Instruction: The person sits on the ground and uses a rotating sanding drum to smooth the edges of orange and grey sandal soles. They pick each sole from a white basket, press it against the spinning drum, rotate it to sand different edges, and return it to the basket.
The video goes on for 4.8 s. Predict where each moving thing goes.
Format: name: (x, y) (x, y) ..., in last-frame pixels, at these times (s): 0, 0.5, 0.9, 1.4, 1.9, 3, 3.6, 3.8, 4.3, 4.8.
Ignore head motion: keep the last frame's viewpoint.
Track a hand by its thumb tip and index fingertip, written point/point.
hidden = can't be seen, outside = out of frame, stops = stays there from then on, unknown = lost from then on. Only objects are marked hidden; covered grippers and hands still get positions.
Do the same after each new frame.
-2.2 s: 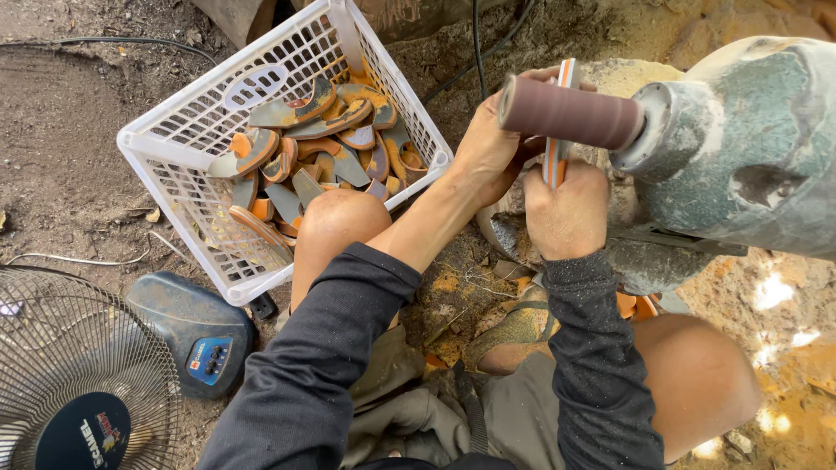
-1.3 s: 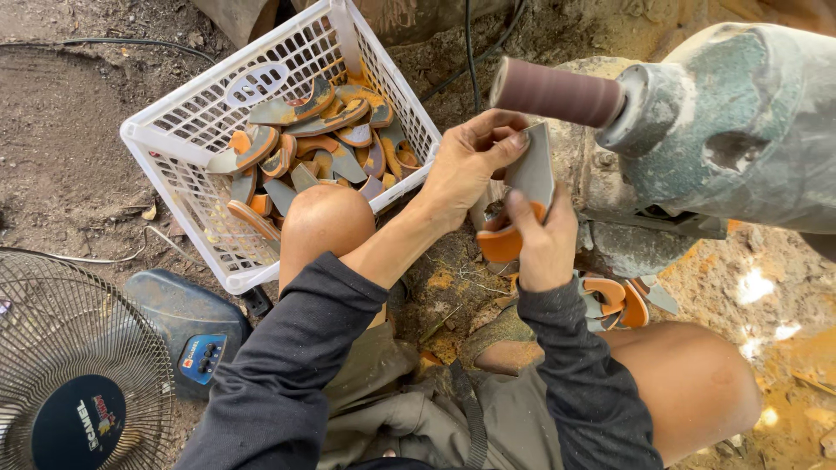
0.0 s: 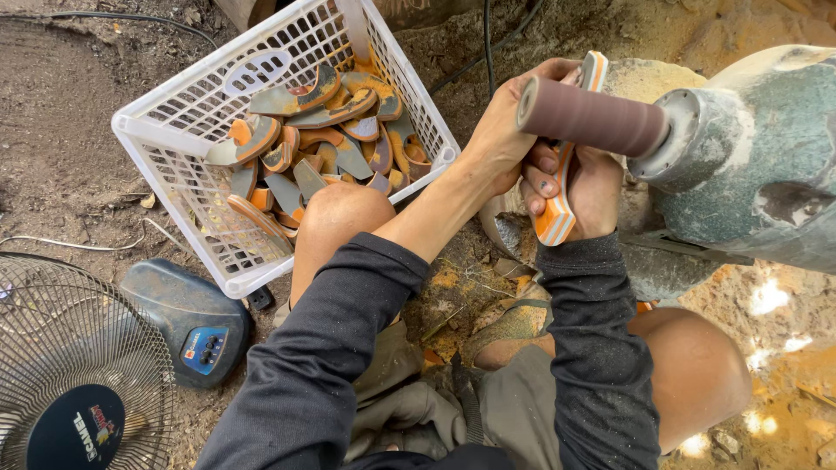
orange and grey curved sole piece: (567, 157) (559, 182) (551, 202) (550, 210) (550, 213) (571, 186) (554, 224) (555, 208) (562, 160) (546, 182)
left hand: (574, 82)/(587, 66) (560, 115)/(565, 121) (559, 126)/(578, 132) (559, 142)/(581, 118) (548, 140)/(582, 130) (561, 119)/(580, 113) (554, 154)/(566, 127) (553, 136)/(568, 118) (562, 85)/(575, 70) (553, 114)/(566, 110)
right hand: (595, 119)/(554, 125) (581, 149)/(552, 149) (582, 160)/(540, 174) (583, 171)/(536, 185) (580, 182)/(548, 188) (601, 155)/(574, 150) (575, 199)/(531, 212) (577, 178)/(538, 183) (593, 127)/(550, 127) (582, 158)/(534, 166)

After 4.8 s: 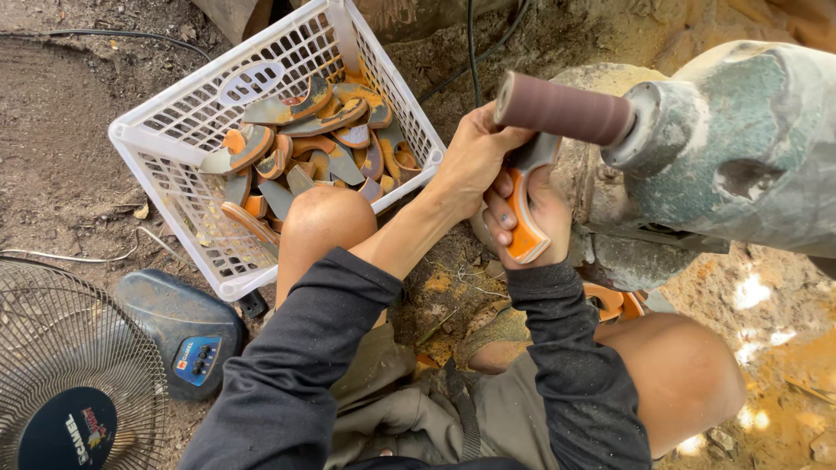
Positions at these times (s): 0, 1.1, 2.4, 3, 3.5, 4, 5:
orange and grey curved sole piece: (525, 183) (513, 305) (588, 322) stops
orange, grey and brown curved sole piece: (327, 121) hidden (510, 200) (531, 185) (531, 187) (531, 184) (551, 99)
left hand: (531, 122)/(543, 119) (379, 107)/(382, 105) (507, 200)/(521, 144) (527, 149)/(549, 140) (529, 151)/(549, 140) (529, 134)/(548, 147) (538, 68)/(532, 68)
right hand: (559, 162)/(515, 170) (531, 310)/(531, 293) (474, 230)/(481, 213) (490, 210)/(490, 204) (492, 214)/(490, 205) (493, 216)/(494, 211) (521, 157)/(516, 156)

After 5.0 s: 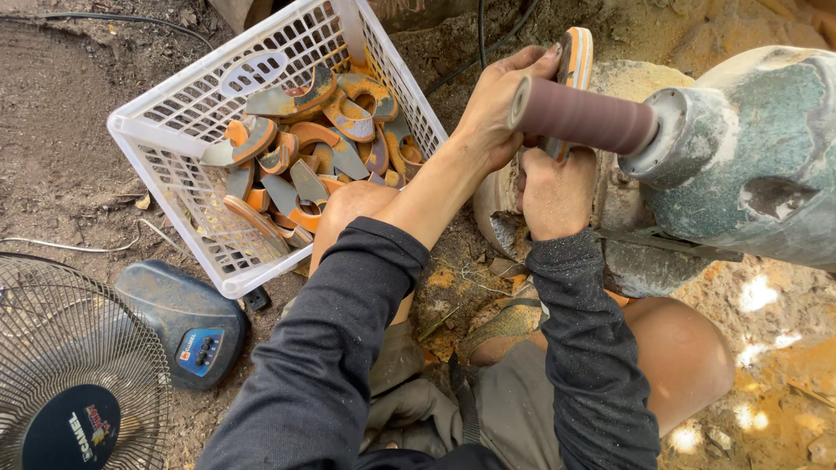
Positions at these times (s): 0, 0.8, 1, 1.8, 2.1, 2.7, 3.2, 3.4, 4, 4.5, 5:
orange, grey and brown curved sole piece: (567, 91) (548, 170) (544, 179) (552, 188) (546, 183) (541, 177) (542, 180) (540, 178) (553, 191) (538, 182) (541, 149)
left hand: (553, 55)/(544, 53) (542, 122)/(556, 115) (540, 128)/(555, 131) (551, 162)/(570, 149) (552, 158)/(564, 143) (549, 137)/(563, 144) (542, 147)/(563, 132) (542, 138)/(563, 136) (553, 169)/(577, 159) (542, 137)/(557, 137) (543, 82)/(556, 84)
right hand: (532, 154)/(527, 152) (516, 203)/(521, 203) (510, 211)/(511, 197) (475, 206)/(482, 202) (459, 194)/(471, 166) (485, 201)/(481, 207) (497, 211)/(491, 214) (496, 212)/(494, 214) (491, 220)/(486, 224) (469, 215)/(462, 199) (503, 185)/(496, 192)

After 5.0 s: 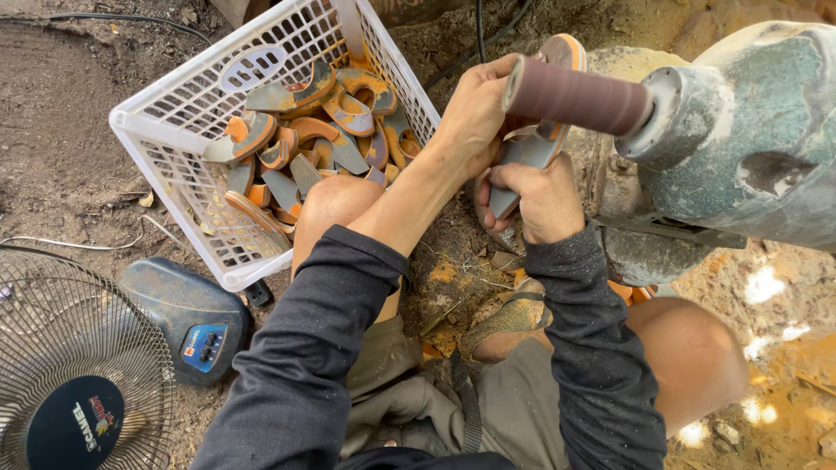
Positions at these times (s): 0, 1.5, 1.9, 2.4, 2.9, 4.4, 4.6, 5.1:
orange, grey and brown curved sole piece: (538, 137) (543, 188) (533, 183) (528, 173) (527, 159) (529, 149) (524, 163) (535, 177)
left hand: (539, 70)/(552, 71) (543, 160)/(559, 145) (543, 146)/(554, 144) (537, 120)/(539, 139) (531, 94)/(546, 98) (525, 87)/(546, 90) (527, 95)/(540, 109) (543, 124)/(553, 128)
right hand: (500, 173)/(493, 181) (450, 212)/(447, 189) (438, 194)/(423, 186) (448, 201)/(441, 189) (475, 188)/(471, 178) (477, 183)/(472, 171) (464, 192)/(456, 182) (447, 207)/(445, 184)

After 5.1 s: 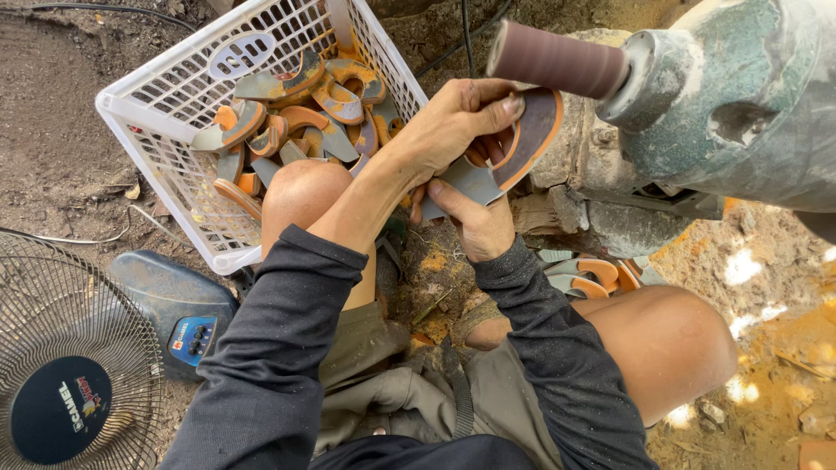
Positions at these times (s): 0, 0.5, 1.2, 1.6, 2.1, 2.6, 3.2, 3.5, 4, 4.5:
orange, grey and brown curved sole piece: (517, 153) (529, 167) (540, 161) (541, 159) (543, 160) (549, 117) (553, 105) (550, 138) (543, 159) (535, 163)
left hand: (523, 100)/(534, 108) (521, 131)/(543, 101) (512, 118)/(541, 96) (516, 115)/(547, 94) (522, 92)/(546, 92) (523, 31)/(542, 26) (538, 12)/(564, 9) (537, 67)/(555, 68) (514, 122)/(547, 92) (519, 118)/(556, 103)
right hand: (435, 183)/(432, 163) (487, 221)/(502, 189) (565, 181)/(557, 187) (566, 178)/(560, 189) (568, 169)/(550, 190) (573, 124)/(547, 145) (573, 113)/(550, 114) (578, 143)/(562, 164) (574, 179)/(558, 187) (551, 191)/(538, 190)

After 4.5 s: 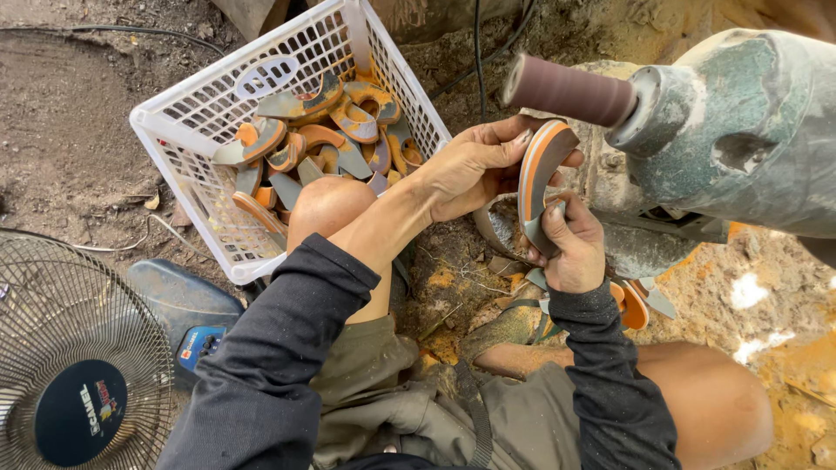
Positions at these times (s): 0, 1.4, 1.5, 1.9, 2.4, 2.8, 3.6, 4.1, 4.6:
orange, grey and brown curved sole piece: (541, 180) (552, 122) (556, 113) (552, 127) (545, 168) (546, 178) (556, 180) (534, 179) (528, 175)
left hand: (526, 138)/(561, 124) (546, 45)/(545, 59) (544, 42)/(547, 52) (543, 62)/(551, 62) (536, 113)/(547, 99) (536, 131)/(547, 114) (567, 188)/(562, 166) (541, 124)/(560, 112) (542, 113)/(554, 127)
right hand: (556, 208)/(544, 207) (563, 133)/(537, 149) (564, 129)/(540, 141) (561, 142)/(536, 156) (563, 186)/(537, 201) (563, 196)/(536, 205) (577, 197)/(576, 161) (565, 154)/(524, 164) (565, 138)/(527, 155)

